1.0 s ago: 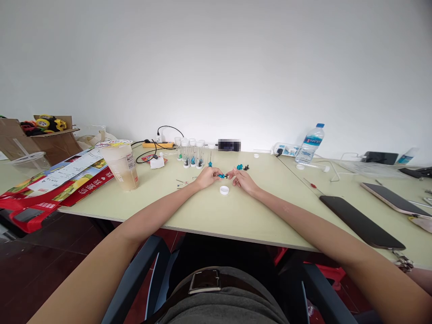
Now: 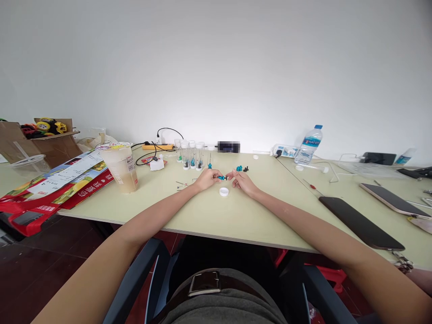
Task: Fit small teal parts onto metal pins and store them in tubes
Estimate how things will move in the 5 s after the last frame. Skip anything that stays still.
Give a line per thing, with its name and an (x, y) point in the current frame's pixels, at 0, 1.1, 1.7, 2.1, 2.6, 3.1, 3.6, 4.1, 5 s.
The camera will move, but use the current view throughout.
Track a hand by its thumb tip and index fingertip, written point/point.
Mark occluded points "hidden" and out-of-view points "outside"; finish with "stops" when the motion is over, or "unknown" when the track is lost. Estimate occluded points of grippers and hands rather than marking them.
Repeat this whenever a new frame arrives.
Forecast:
right hand: (234, 169)/(226, 177) (234, 170)/(226, 177) (234, 170)/(226, 177) (228, 180)/(225, 176) (228, 178)/(227, 182) (228, 177)/(229, 184) (228, 180)/(228, 183) stops

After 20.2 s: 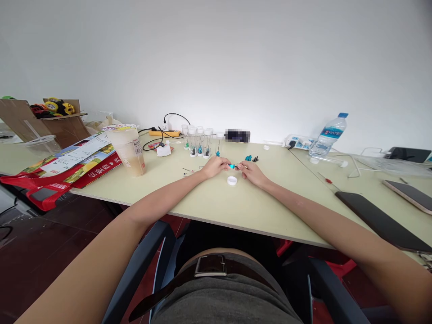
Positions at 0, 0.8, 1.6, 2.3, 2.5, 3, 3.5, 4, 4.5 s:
right hand: (238, 165)/(238, 169) (236, 170)/(237, 167) (240, 162)/(237, 168) (244, 158)/(237, 166) (244, 158)/(236, 165) (244, 158)/(236, 165) (244, 158)/(236, 166) (244, 158)/(236, 166) (237, 167)/(236, 167)

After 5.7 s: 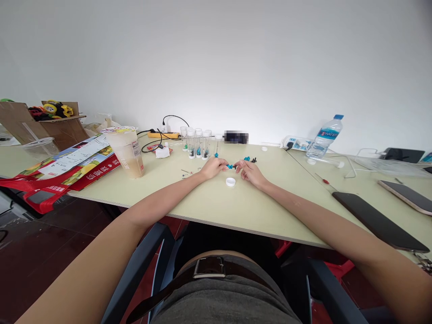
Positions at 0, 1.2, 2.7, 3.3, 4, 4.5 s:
right hand: (241, 160)/(235, 167) (236, 170)/(234, 169) (240, 162)/(235, 169) stops

